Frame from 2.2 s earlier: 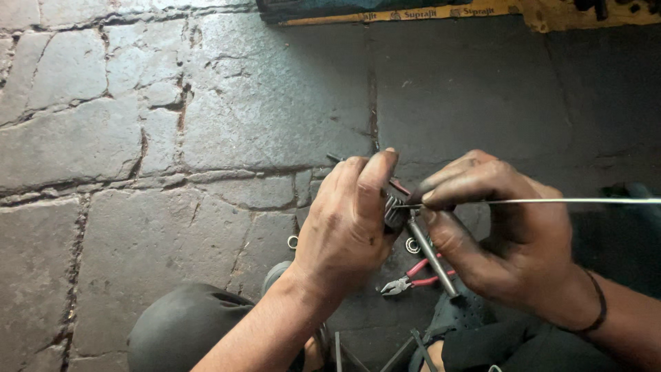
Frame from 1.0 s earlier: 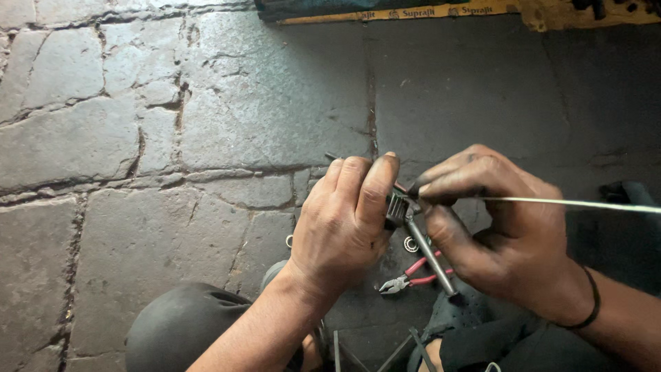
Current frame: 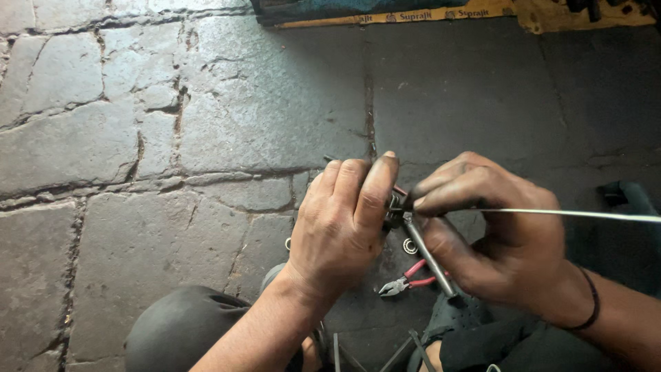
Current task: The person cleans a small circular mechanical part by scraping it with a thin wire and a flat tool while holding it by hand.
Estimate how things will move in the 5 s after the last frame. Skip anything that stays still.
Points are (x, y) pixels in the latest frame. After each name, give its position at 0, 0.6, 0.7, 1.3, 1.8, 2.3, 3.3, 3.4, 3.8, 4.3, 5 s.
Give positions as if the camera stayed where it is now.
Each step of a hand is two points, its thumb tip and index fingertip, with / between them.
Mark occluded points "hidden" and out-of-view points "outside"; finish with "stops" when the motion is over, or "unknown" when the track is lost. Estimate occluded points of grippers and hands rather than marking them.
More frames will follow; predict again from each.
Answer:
small toothed metal gear: (393, 209) (392, 209) (393, 209) (395, 209) (392, 205) (394, 205) (391, 206) (393, 205) (392, 204) (390, 202) (346, 172)
long thin metal wire: (529, 211) (532, 198) (532, 208) (530, 195) (478, 150) (489, 148) (483, 152) (477, 151) (480, 149) (471, 155) (482, 155)
left hand: (382, 195)/(388, 152) (383, 196)/(387, 146) (386, 197)/(389, 145) (392, 191)/(391, 139) (378, 200)/(386, 137) (378, 203)/(385, 136) (378, 201)/(387, 136) (380, 204)/(387, 136) (378, 211)/(383, 136) (382, 204)/(380, 134) (398, 180)/(339, 146)
right hand: (419, 227)/(425, 204) (425, 207)/(427, 192) (423, 215)/(431, 197) (425, 216)/(425, 203) (432, 190)/(426, 185) (432, 187)/(429, 181) (426, 193)/(423, 190) (430, 183)/(426, 180) (433, 184)/(430, 178) (432, 189)/(429, 185) (441, 178)/(431, 177)

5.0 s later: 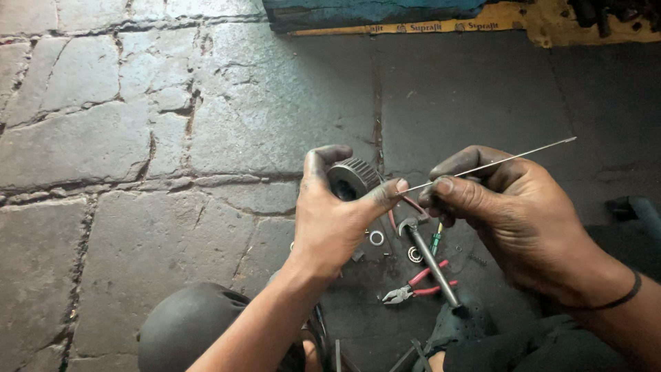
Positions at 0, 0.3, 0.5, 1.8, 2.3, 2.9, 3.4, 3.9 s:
long thin metal wire: (487, 165) (483, 166) (476, 165) (519, 199) (514, 198) (519, 208) (521, 229) (524, 220)
left hand: (405, 188)/(347, 154) (407, 189)/(349, 153) (409, 190)/(351, 153) (393, 189)/(345, 142) (393, 187)/(343, 140) (391, 181)/(337, 138) (387, 178)/(334, 136) (392, 185)/(338, 134)
right hand: (448, 187)/(437, 186) (442, 184)/(432, 184) (437, 183)/(429, 188) (441, 220)/(470, 242) (442, 218)/(478, 245) (427, 227)/(450, 240) (417, 241)/(448, 244) (426, 232)/(451, 234)

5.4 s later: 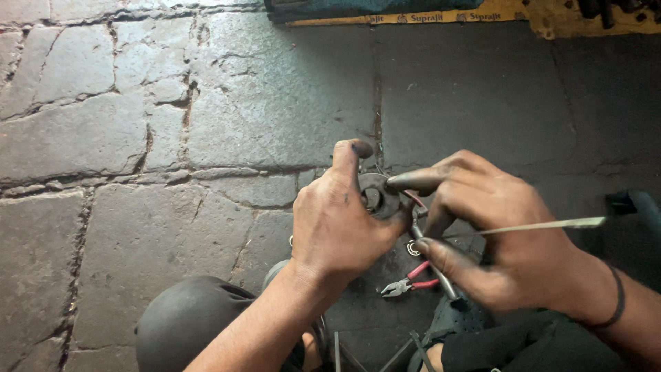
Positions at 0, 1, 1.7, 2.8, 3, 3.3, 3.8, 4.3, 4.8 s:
small toothed metal gear: (374, 195) (370, 192) (373, 186) (383, 190) (382, 194) (342, 173) (319, 140) (309, 150) (307, 149)
long thin metal wire: (513, 228) (450, 262) hidden (441, 281) (464, 234) (503, 155) (444, 113) (396, 278) (405, 237)
left hand: (407, 201)/(363, 150) (390, 204)/(357, 155) (393, 199)/(363, 146) (384, 210)/(360, 122) (391, 204)/(362, 119) (356, 172)/(320, 95) (346, 153)/(303, 77) (279, 124)/(333, 139) (273, 124)/(334, 132)
right hand: (431, 253)/(446, 235) (426, 248)/(427, 227) (415, 261)/(431, 237) (418, 274)/(409, 250) (416, 252)/(423, 226) (416, 214)/(431, 200) (403, 163)/(418, 148) (372, 318)/(390, 300) (383, 269)/(396, 250)

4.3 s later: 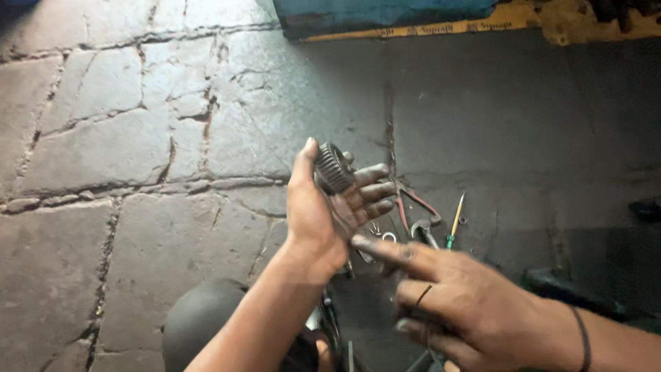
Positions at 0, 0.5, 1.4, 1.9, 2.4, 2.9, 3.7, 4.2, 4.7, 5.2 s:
small toothed metal gear: (334, 168) (333, 168) (383, 205) (386, 207) stops
long thin metal wire: (423, 296) (429, 254) (521, 240) (525, 231) (523, 240) (525, 243) (535, 245) (527, 245) (538, 238) (529, 238)
left hand: (306, 144)/(356, 157) (302, 145)/(359, 152) (408, 221)/(390, 182) (407, 219)/(389, 193) (403, 221)/(388, 191) (398, 214)/(386, 189) (397, 217)/(382, 188) (400, 218)/(384, 191) (401, 218)/(383, 191) (404, 222)/(385, 195)
right hand: (400, 335)/(418, 317) (408, 285)/(420, 267) (452, 235)/(432, 219) (454, 221)/(434, 214) (451, 233)/(428, 219) (452, 233)/(432, 216) (458, 235)/(437, 223) (452, 237)/(430, 225) (459, 231)/(439, 217) (450, 230)/(432, 216)

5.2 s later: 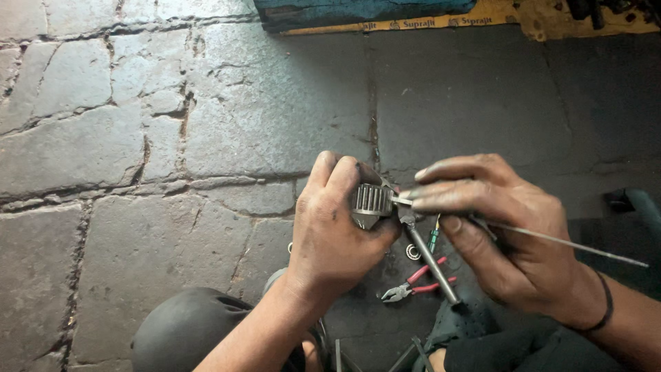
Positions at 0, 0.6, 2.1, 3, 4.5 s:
long thin metal wire: (519, 230) (520, 238) (507, 242) (519, 260) (497, 195)
left hand: (391, 215)/(371, 187) (391, 216)/(371, 186) (386, 213)/(369, 185) (376, 215)/(367, 186) (379, 212)/(361, 188)
right hand: (438, 223)/(419, 208) (444, 234)/(424, 222) (434, 225)/(412, 215) (435, 242)/(419, 227) (437, 208)/(409, 208)

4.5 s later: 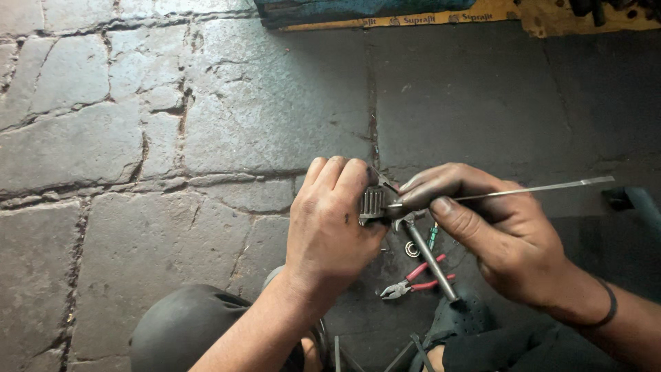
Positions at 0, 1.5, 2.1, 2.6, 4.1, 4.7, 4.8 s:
long thin metal wire: (500, 193) (513, 193) (505, 231) (509, 241) (502, 241) (512, 225) (516, 232)
right hand: (439, 205)/(411, 206) (449, 205)/(420, 205) (425, 220)/(406, 208) (426, 234)/(405, 222) (421, 225)/(405, 215) (423, 214)/(408, 206) (425, 228)/(409, 225)

